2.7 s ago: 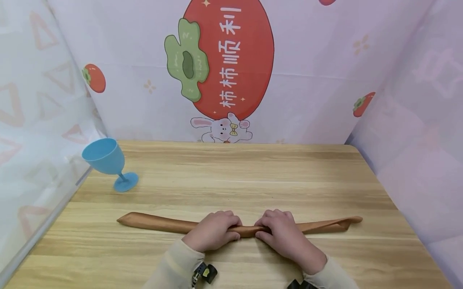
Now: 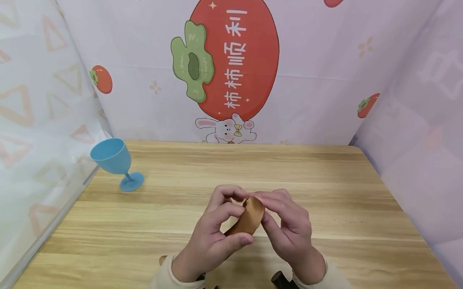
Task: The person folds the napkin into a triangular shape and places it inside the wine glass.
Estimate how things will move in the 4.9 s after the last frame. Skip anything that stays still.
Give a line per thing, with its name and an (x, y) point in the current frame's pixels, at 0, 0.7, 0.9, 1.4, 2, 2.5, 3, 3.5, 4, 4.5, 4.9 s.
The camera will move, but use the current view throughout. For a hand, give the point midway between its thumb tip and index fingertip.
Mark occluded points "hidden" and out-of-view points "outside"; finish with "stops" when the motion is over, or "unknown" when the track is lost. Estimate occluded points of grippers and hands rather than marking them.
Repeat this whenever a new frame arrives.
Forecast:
brown satin napkin: (252, 214) (245, 208) (244, 208) (248, 207) (246, 206) (250, 207) (251, 203) (263, 197) (268, 195) stops
left hand: (251, 233) (245, 224) (243, 225) (252, 222) (250, 221) (252, 223) (246, 211) (215, 179) (178, 164) (147, 161) (130, 160)
right hand: (258, 210) (237, 221) (236, 220) (237, 219) (244, 216) (254, 207) (255, 202) (263, 199) stops

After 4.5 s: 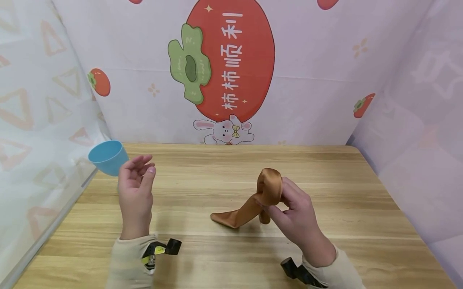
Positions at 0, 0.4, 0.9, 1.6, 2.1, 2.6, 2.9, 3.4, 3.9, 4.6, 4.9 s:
blue plastic wine glass: (113, 163) (113, 163) (113, 163) (113, 163) (113, 163) (113, 163) (113, 163) (113, 163) (115, 163) (119, 161) (125, 161)
left hand: (145, 162) (127, 162) (117, 165) (106, 167) (100, 165) (97, 164) (99, 164) (99, 163) (100, 160) (104, 159) (111, 158)

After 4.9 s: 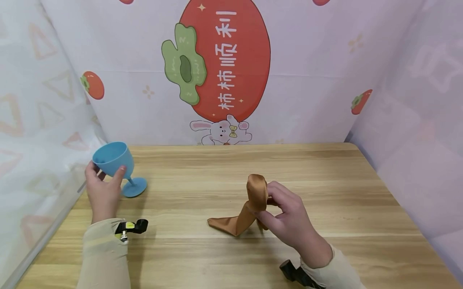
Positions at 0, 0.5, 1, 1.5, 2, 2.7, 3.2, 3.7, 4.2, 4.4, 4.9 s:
blue plastic wine glass: (118, 165) (128, 165) (140, 164) (149, 164) (159, 164) (167, 164) (171, 164) (172, 164) (177, 164) (178, 164) (181, 165)
left hand: (105, 162) (116, 160) (129, 159) (140, 159) (148, 160) (158, 162) (163, 162) (163, 161) (169, 163) (170, 163) (174, 165)

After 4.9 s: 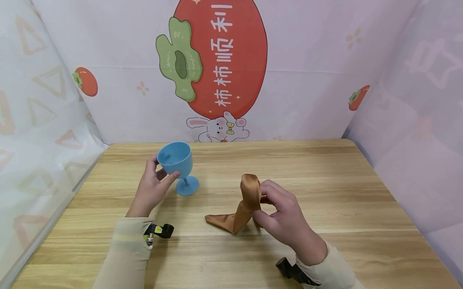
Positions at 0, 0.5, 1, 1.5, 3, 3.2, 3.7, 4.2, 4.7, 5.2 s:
blue plastic wine glass: (177, 164) (178, 164) (181, 164) (186, 166) (194, 168) (195, 169) (197, 169) (202, 171) (207, 173) (214, 176)
left hand: (170, 163) (171, 162) (174, 164) (179, 164) (186, 168) (188, 168) (189, 169) (194, 170) (200, 172) (207, 176)

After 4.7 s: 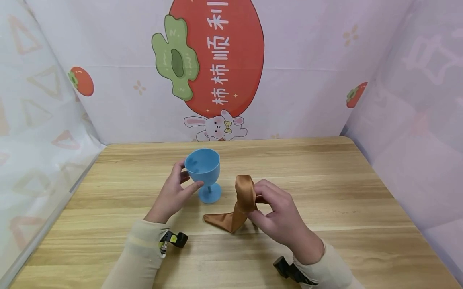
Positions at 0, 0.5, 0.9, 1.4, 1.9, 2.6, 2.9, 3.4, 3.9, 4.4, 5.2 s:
brown satin napkin: (245, 201) (245, 201) (245, 202) (245, 201) (245, 201) (247, 201) (249, 200) (254, 198) (257, 197) (254, 197) (249, 208)
blue plastic wine glass: (204, 172) (211, 175) (214, 176) (222, 180) (225, 180) (227, 180) (227, 180) (229, 177) stops
left hand: (197, 171) (204, 175) (208, 175) (217, 179) (220, 180) (221, 179) (218, 178) (213, 176) (210, 182) (221, 194) (250, 196)
right hand: (244, 205) (244, 206) (245, 205) (244, 206) (243, 205) (245, 204) (247, 204) (254, 200) (260, 197) (264, 193) (257, 194)

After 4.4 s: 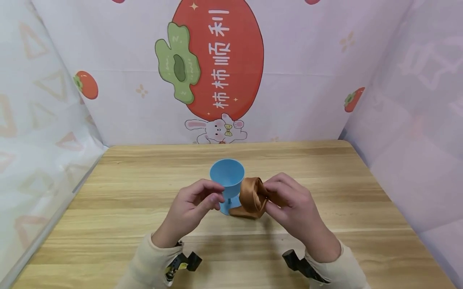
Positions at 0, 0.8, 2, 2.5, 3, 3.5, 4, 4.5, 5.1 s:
brown satin napkin: (252, 197) (248, 208) (259, 196) (260, 186) (260, 183) (260, 182) (261, 179) (260, 176) (260, 175)
left hand: (220, 194) (248, 197) (257, 200) (256, 199) (255, 197) (256, 197) (256, 194) stops
right hand: (262, 194) (255, 195) (264, 188) (280, 171) (264, 175) (259, 186) (263, 182) (261, 185) (261, 187)

